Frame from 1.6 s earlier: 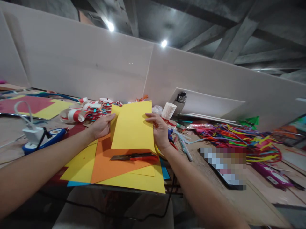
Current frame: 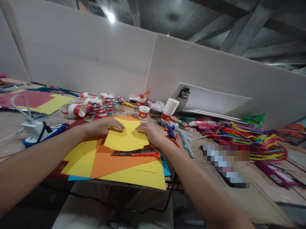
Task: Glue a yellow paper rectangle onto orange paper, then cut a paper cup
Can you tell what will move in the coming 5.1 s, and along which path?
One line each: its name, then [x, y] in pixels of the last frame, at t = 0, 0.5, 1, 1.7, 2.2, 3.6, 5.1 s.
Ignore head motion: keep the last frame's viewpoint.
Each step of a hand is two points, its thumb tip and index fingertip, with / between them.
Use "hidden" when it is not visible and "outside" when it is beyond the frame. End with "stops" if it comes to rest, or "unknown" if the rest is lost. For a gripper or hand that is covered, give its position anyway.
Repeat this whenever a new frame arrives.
yellow paper rectangles: [127, 135] [125, 132] [138, 119] [136, 124] [128, 123] [130, 121] [128, 115]
left hand: [118, 135]/[124, 131] [110, 129]/[117, 128] [112, 121]/[114, 118] [118, 124]/[118, 109] [120, 109]/[122, 106] [124, 116]/[128, 113] [121, 114]/[124, 111]
right hand: [144, 132]/[134, 131] [140, 138]/[135, 131] [157, 116]/[154, 112] [152, 118]/[151, 115] [142, 118]/[143, 117] [150, 103]/[147, 104] [137, 118]/[137, 120]

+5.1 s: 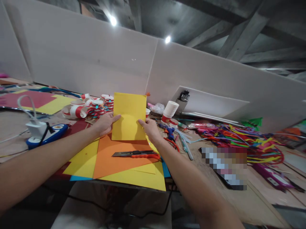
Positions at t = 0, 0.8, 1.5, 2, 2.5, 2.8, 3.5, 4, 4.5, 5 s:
yellow paper rectangles: [129, 117] [130, 116] [127, 124] [125, 123] [126, 129] [126, 131] [127, 131] [127, 132] [126, 133] [127, 137]
left hand: [123, 116]/[125, 113] [123, 115]/[125, 114] [122, 121]/[126, 119] [120, 122]/[124, 120] [120, 121]/[122, 119] [123, 132]/[127, 129] [122, 133]/[127, 131] [122, 132]/[126, 135] [122, 134]/[126, 135] [122, 137]/[125, 134]
right hand: [138, 120]/[138, 122] [143, 116]/[141, 122] [142, 122]/[144, 117] [130, 140]/[126, 127] [137, 139]/[130, 138] [139, 139]/[131, 139] [137, 140]/[135, 144] [134, 143]/[136, 143] [136, 144]/[134, 143] [137, 154]/[138, 146]

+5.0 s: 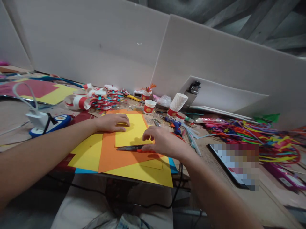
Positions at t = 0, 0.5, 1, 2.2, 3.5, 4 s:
orange utility knife: [139, 148] [141, 152] [160, 124] [157, 124] stops
right hand: [143, 148]/[144, 141] [150, 155]/[147, 150] [161, 128]/[163, 129] [153, 107]/[154, 107] [135, 127]/[135, 119] [135, 145]/[133, 140]

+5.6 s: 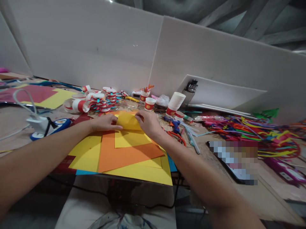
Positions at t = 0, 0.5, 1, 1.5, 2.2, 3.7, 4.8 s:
right hand: [137, 117]/[135, 117] [170, 117]/[171, 116] [169, 122]/[170, 120] [142, 141]/[139, 136] [148, 133]/[145, 133] [148, 131]/[145, 131] [141, 145]/[139, 140]

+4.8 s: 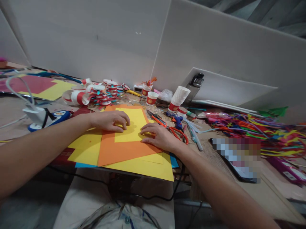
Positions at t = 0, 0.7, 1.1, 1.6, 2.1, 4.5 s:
blue hot glue gun: [177, 120] [177, 120] [177, 120] [177, 120] [177, 120] [178, 113]
left hand: [123, 131]/[124, 132] [124, 132]/[128, 130] [124, 133]/[128, 130] [124, 133]/[128, 130] [124, 132]/[128, 130] [126, 125]/[121, 127]
right hand: [142, 140]/[139, 135] [142, 139]/[139, 137] [142, 137]/[141, 139] [141, 138]/[141, 140] [141, 140]/[141, 140] [177, 118]/[177, 117]

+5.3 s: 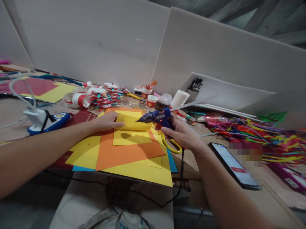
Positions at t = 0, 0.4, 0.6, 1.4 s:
blue hot glue gun: [158, 117] [141, 126] [140, 126] [156, 126]
right hand: [162, 127]/[160, 118] [144, 135]/[144, 127] [143, 135]/[143, 129] [160, 134]/[159, 131]

